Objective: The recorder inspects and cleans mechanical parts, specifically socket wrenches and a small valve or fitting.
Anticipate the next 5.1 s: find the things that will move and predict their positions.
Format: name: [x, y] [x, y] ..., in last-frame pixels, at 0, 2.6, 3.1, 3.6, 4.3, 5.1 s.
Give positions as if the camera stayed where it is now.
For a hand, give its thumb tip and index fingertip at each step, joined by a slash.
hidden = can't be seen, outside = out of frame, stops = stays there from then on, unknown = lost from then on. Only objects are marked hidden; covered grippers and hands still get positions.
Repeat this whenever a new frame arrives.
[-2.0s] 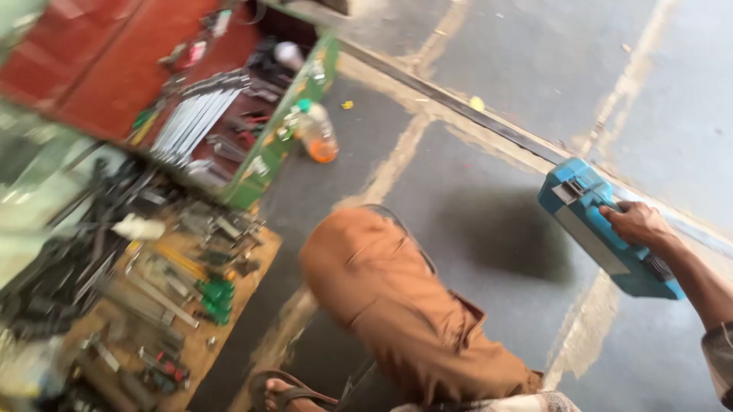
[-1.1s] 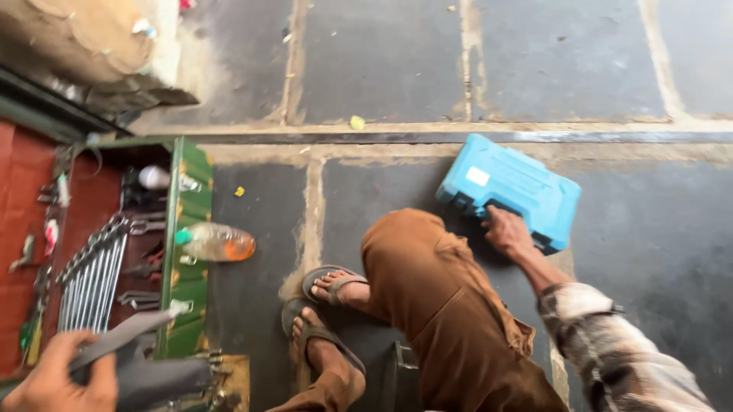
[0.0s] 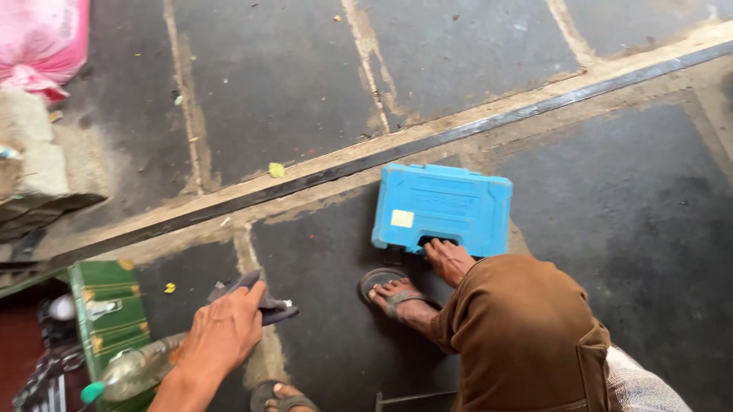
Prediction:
blue plastic socket set case: [442, 209] [481, 185] stops
dark grey cloth rag: [254, 300] hidden [212, 369] [244, 331] [422, 314] [444, 273]
right hand: [455, 241]/[454, 234] [430, 154]/[439, 164] [428, 161]/[431, 160] [390, 160]/[392, 159] [463, 315]/[459, 280] [437, 203]/[436, 199]

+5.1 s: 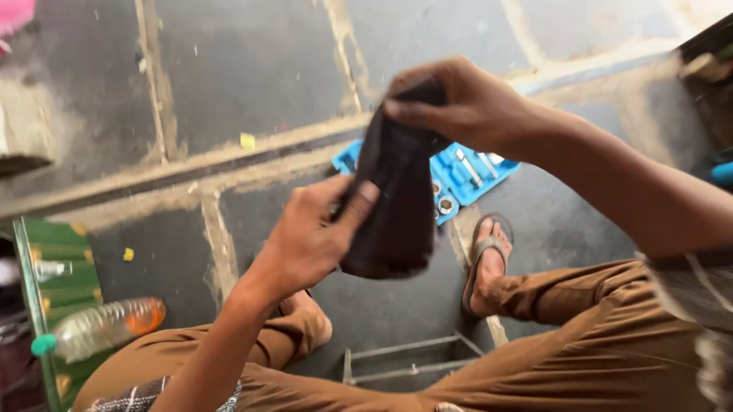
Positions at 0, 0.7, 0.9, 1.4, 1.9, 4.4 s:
dark grey cloth rag: [392, 189] [325, 240] [350, 241] [356, 284] [343, 268] [361, 311]
left hand: [375, 196]/[373, 205] [296, 229]/[294, 262] [290, 215]/[299, 248] [310, 244]/[342, 249] [286, 276]/[298, 272] [380, 370]/[378, 354]
right hand: [385, 120]/[385, 125] [367, 218]/[346, 209] [376, 194]/[356, 182] [354, 220]/[335, 184] [355, 217]/[342, 202] [480, 180]/[489, 181]

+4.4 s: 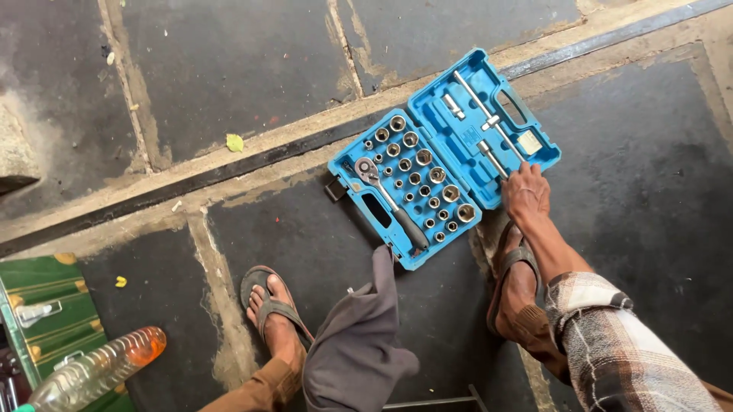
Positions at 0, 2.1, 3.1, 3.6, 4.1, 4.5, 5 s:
dark grey cloth rag: [361, 341] hidden hidden hidden hidden [269, 395] outside
steel socket extension bar: [494, 159] outside outside outside outside outside outside
right hand: [502, 183]/[514, 183] [289, 390]/[311, 390] outside/[309, 395] outside outside/[313, 394] [317, 411]/outside [335, 373]/[352, 404]

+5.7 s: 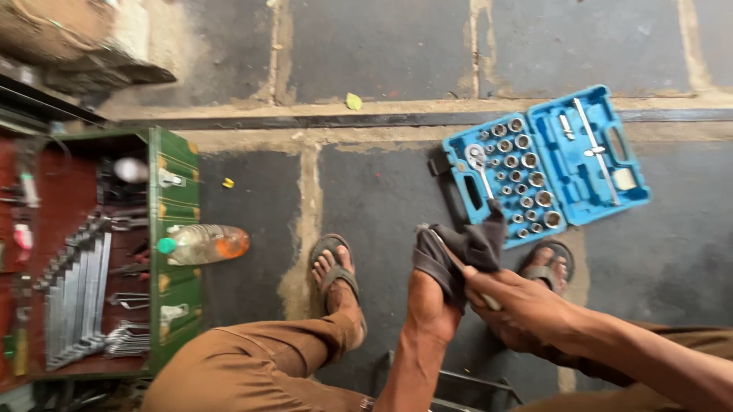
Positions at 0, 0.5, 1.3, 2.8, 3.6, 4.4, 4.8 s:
dark grey cloth rag: [460, 252] [437, 243] [450, 261] [445, 248] [508, 283] [505, 294] [515, 257]
steel socket extension bar: [467, 275] [468, 273] [434, 289] [476, 246] [482, 241] [485, 262] [487, 274]
left hand: [427, 239]/[459, 236] [411, 233]/[433, 240] [416, 240]/[423, 239] [435, 240]/[447, 230] [475, 266]/[490, 257] [472, 285]/[481, 257] [536, 279]/[529, 268]
right hand: [471, 270]/[486, 309] [477, 262]/[471, 298] [469, 294]/[467, 283] [493, 263]/[494, 255] [511, 211]/[497, 213] [525, 202]/[509, 212] [518, 206]/[509, 204]

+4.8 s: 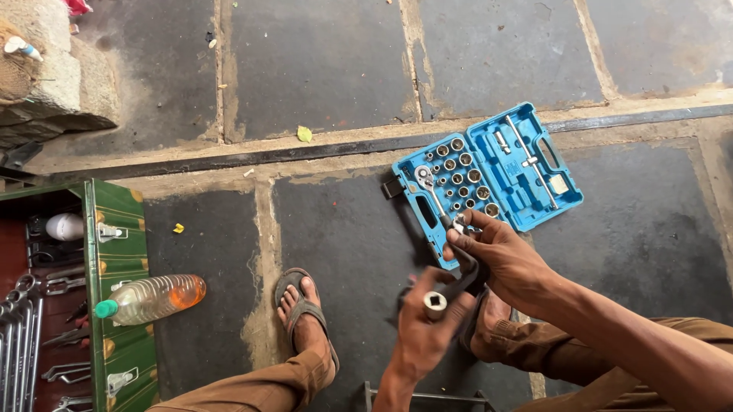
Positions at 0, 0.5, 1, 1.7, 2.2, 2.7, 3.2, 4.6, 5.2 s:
dark grey cloth rag: [460, 280] [427, 274] [440, 256] [409, 264] [445, 317] [424, 261] [439, 271] [408, 278] [455, 282]
steel socket extension bar: [434, 303] [387, 292] [397, 299] [406, 322] [414, 319] [413, 299] [422, 300] [418, 303] [409, 297]
left hand: [478, 303]/[473, 291] [393, 262]/[410, 268] [399, 281]/[395, 286] [429, 300]/[422, 300] [427, 300]/[420, 297] [421, 301]/[418, 297] [434, 303]/[432, 292] [430, 308]/[422, 297] [423, 300]/[409, 277]
right hand: [456, 231]/[449, 230] [460, 241]/[451, 258] [441, 303]/[418, 295] [426, 343]/[419, 330] [442, 332]/[423, 320] [447, 315]/[427, 297] [448, 304]/[441, 285] [443, 299]/[431, 296] [441, 292]/[428, 284]

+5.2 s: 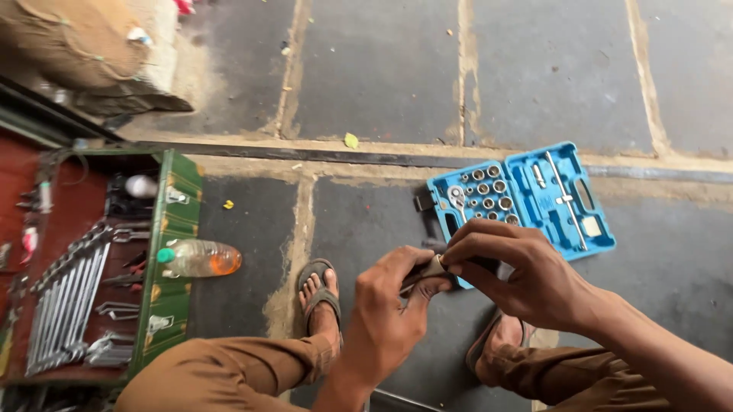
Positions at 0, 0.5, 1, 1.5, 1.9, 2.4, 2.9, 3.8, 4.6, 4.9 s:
dark grey cloth rag: [470, 265] [429, 253] [407, 212] [414, 245] [441, 298] [423, 226] [438, 296] [419, 257] [437, 270] [436, 333]
steel socket extension bar: [428, 270] [391, 240] [380, 244] [408, 258] [405, 263] [406, 282] [378, 257] [406, 278] [412, 287] [388, 288]
left hand: [440, 274]/[431, 253] [412, 239]/[420, 240] [392, 223]/[389, 258] [420, 274]/[412, 268] [416, 271]/[401, 266] [412, 271]/[405, 301] [419, 265]/[402, 256] [410, 270]/[408, 298] [410, 301]/[410, 299] [415, 296]/[407, 280]
right hand: [457, 273]/[446, 264] [441, 245]/[415, 226] [419, 252]/[405, 236] [429, 266]/[426, 254] [431, 273]/[424, 269] [446, 296]/[425, 268] [440, 267]/[435, 262] [446, 304]/[434, 279] [438, 310]/[429, 287] [443, 296]/[443, 298]

